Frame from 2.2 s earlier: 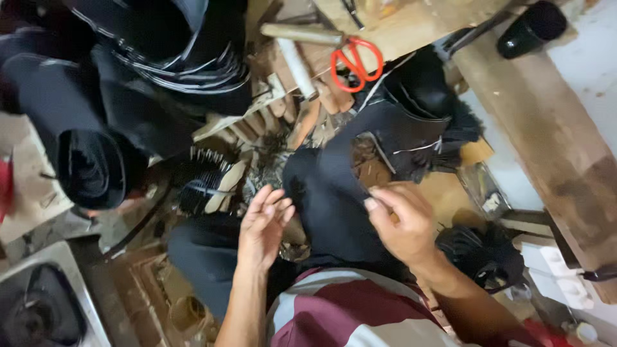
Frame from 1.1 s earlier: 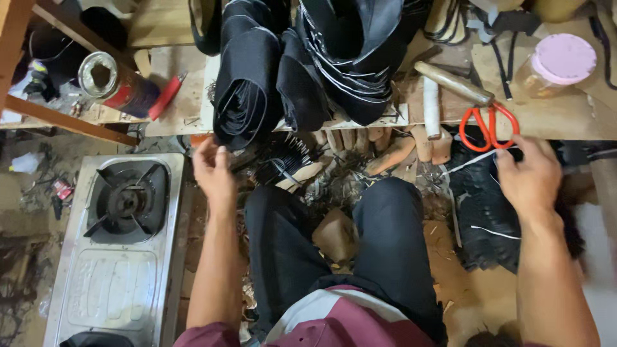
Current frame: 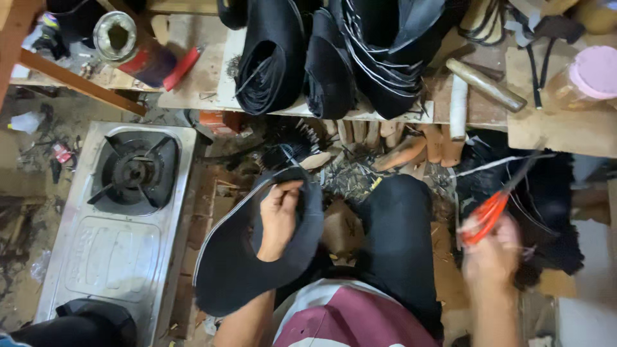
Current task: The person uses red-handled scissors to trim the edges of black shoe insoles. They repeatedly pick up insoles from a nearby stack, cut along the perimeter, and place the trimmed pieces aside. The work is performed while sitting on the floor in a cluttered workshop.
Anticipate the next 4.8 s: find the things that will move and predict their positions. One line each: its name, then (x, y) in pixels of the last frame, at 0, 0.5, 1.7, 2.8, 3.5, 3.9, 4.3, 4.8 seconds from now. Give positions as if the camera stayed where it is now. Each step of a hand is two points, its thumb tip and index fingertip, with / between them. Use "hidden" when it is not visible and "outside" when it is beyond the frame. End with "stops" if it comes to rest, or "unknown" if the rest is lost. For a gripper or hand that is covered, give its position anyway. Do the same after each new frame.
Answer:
red-handled scissors: (499, 200) (395, 202) (413, 230) (396, 233) (393, 227) (402, 210) (406, 228) (402, 224)
black leather shoe piece: (253, 246) (331, 253) (339, 176) (371, 179) (358, 198) (370, 234) (349, 216) (355, 217)
left hand: (294, 190)/(300, 183) (348, 198)/(352, 190) (353, 199)/(353, 157) (372, 196)/(367, 174) (371, 194)/(367, 187) (369, 187)/(368, 175) (360, 187)/(354, 164) (368, 191)/(361, 167)
right hand: (469, 221)/(484, 205) (375, 225)/(387, 210) (422, 246)/(436, 212) (393, 224)/(410, 201) (404, 224)/(405, 218) (395, 219)/(404, 205) (403, 228)/(414, 206) (406, 222)/(420, 196)

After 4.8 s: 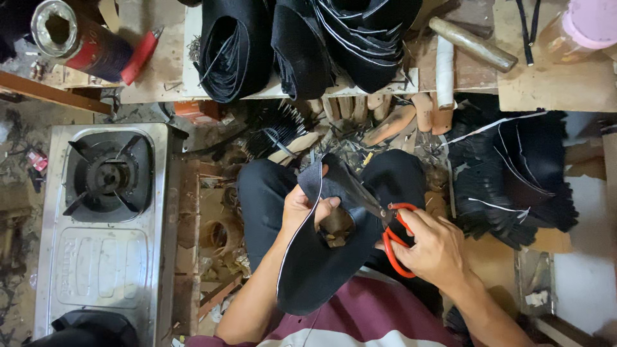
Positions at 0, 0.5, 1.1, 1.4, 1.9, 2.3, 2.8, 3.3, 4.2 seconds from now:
red-handled scissors: (388, 222) (388, 218) (383, 215) (388, 210) (401, 209) (405, 211) (406, 225) (407, 217) (460, 171)
black leather shoe piece: (323, 236) (324, 236) (321, 227) (278, 199) (294, 190) (291, 185) (276, 167) (318, 208) (474, 170)
left hand: (336, 203)/(326, 173) (337, 202)/(330, 173) (335, 203)/(330, 169) (326, 197)/(321, 164) (326, 210)/(329, 167) (325, 208)/(332, 165) (339, 194)/(325, 153) (372, 242)/(381, 218) (330, 192)/(336, 182)
right hand: (382, 243)/(397, 210) (389, 236)/(393, 214) (381, 230)/(386, 217) (385, 231)/(400, 202) (400, 233)/(415, 198) (407, 234)/(423, 203) (395, 242)/(398, 241) (398, 246)/(383, 224) (458, 182)/(464, 173)

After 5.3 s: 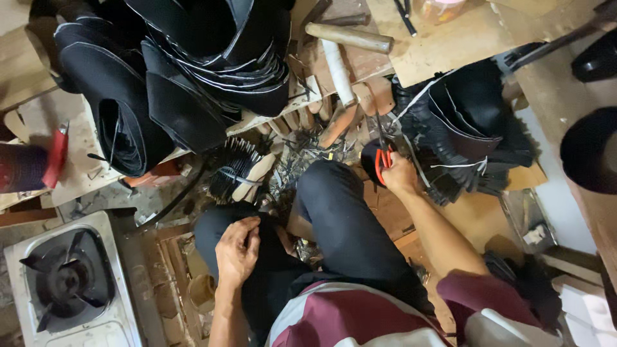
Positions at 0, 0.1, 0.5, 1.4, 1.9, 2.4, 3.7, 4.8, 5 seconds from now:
red-handled scissors: (383, 152) (381, 143) (367, 142) (396, 177) (379, 186) (302, 206) (314, 239) (321, 231) (316, 241)
black leather shoe piece: (378, 159) (378, 148) (379, 129) (355, 160) stops
black leather shoe piece: hidden hidden hidden hidden (149, 202) (271, 228) (242, 249) (223, 248) (234, 251)
left hand: (254, 231)/(256, 222) (258, 224)/(259, 216) (264, 208)/(265, 200) (152, 177)/(139, 172) (162, 218)/(160, 212) (250, 237)/(248, 219) (250, 256)/(231, 209) (239, 253)/(227, 213) (240, 236)/(213, 208)
right hand: (380, 161)/(386, 154) (378, 151)/(385, 141) (364, 147)/(365, 137) (373, 189)/(383, 176) (358, 204)/(365, 188) (293, 239)/(297, 218) (325, 261)/(319, 226) (331, 255)/(325, 221) (319, 264)/(317, 232)

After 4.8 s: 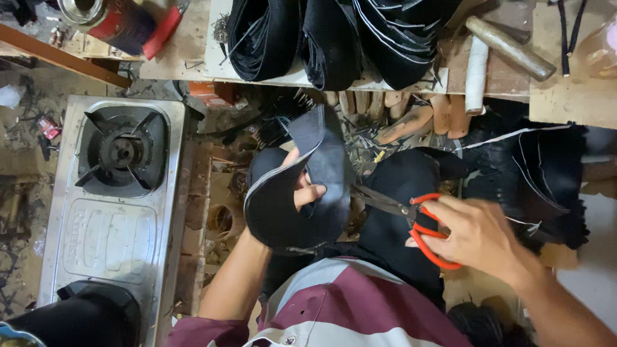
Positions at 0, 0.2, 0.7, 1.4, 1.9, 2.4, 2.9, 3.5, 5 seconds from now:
red-handled scissors: (413, 214) (398, 221) (389, 227) (388, 225) (381, 218) (378, 219) (377, 217) (390, 200) (387, 224)
black leather shoe piece: (301, 183) (309, 192) (325, 196) (333, 197) (335, 199) (327, 200) (332, 204) (331, 218) (330, 220)
left hand: (318, 196)/(318, 151) (323, 179)/(308, 139) (333, 190)/(313, 146) (330, 189)/(313, 151) (337, 194)/(317, 146) (333, 192)/(318, 146) (337, 195)/(320, 148) (332, 186)/(329, 166) (339, 202)/(332, 167)
right hand: (413, 242)/(423, 206) (391, 245)/(404, 213) (382, 247)/(399, 228) (382, 245)/(399, 226) (377, 233)/(387, 212) (374, 234)/(382, 225) (375, 231)/(379, 225) (367, 223)/(377, 203) (385, 238)/(391, 229)

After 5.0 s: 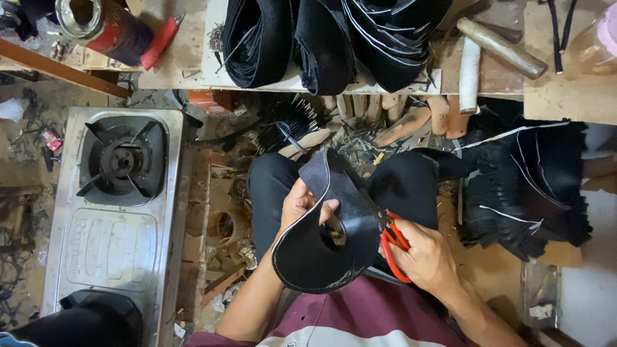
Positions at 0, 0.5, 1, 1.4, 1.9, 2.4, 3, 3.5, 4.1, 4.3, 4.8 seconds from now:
red-handled scissors: (385, 227) (383, 219) (388, 209) (394, 208) (402, 209) (410, 209) (406, 206) (390, 192) (489, 176) (425, 230) (473, 176)
black leather shoe piece: (328, 224) (326, 222) (306, 193) (288, 193) (302, 203) (314, 201) (289, 232) (312, 242) (379, 184) (358, 188) (387, 187)
left hand: (337, 206)/(329, 171) (335, 203)/(334, 171) (330, 199)/(329, 164) (324, 200)/(321, 161) (325, 213)/(325, 174) (323, 217)/(327, 171) (336, 204)/(334, 170) (366, 209)/(370, 182) (316, 168)/(335, 154) (299, 168)/(340, 159) (364, 228)/(375, 203)
right hand: (383, 241)/(389, 231) (381, 233)/(386, 225) (384, 229)/(398, 207) (387, 231)/(408, 200) (398, 236)/(418, 200) (412, 237)/(425, 198) (390, 224)/(394, 214) (391, 212)/(368, 201) (427, 224)/(436, 196) (408, 235)/(411, 223) (420, 207)/(425, 194)

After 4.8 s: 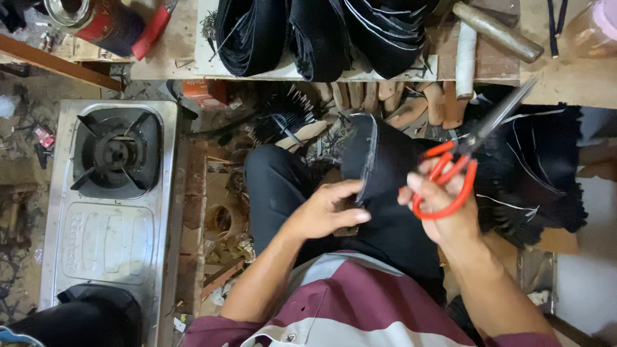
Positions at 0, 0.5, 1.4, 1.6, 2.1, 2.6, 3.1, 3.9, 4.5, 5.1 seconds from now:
red-handled scissors: (465, 149) (456, 141) (461, 230) (509, 279) (439, 305) (447, 289) (458, 250) (466, 194) (410, 195) (392, 183)
black leather shoe piece: (381, 164) (343, 176) (419, 192) (485, 261) (453, 306) (471, 288) hidden hidden hidden hidden
black leather shoe piece: hidden hidden hidden hidden hidden hidden hidden hidden (233, 179) (325, 214)
left hand: (358, 204)/(369, 181) (317, 159)/(341, 156) (386, 240)/(399, 224) (363, 224)/(374, 207) (349, 238)/(358, 222) (358, 232)/(366, 217) (283, 140)/(286, 128) (262, 76)/(255, 68) (287, 157)/(284, 147) (339, 206)/(331, 169)
right hand: (414, 183)/(419, 170) (417, 168)/(416, 153) (441, 243)/(453, 228) (485, 290)/(498, 291) (437, 304)/(440, 302) (462, 278)/(459, 271) (460, 240)/(449, 225) (440, 198)/(452, 182) (390, 215)/(396, 195) (367, 203)/(377, 185)

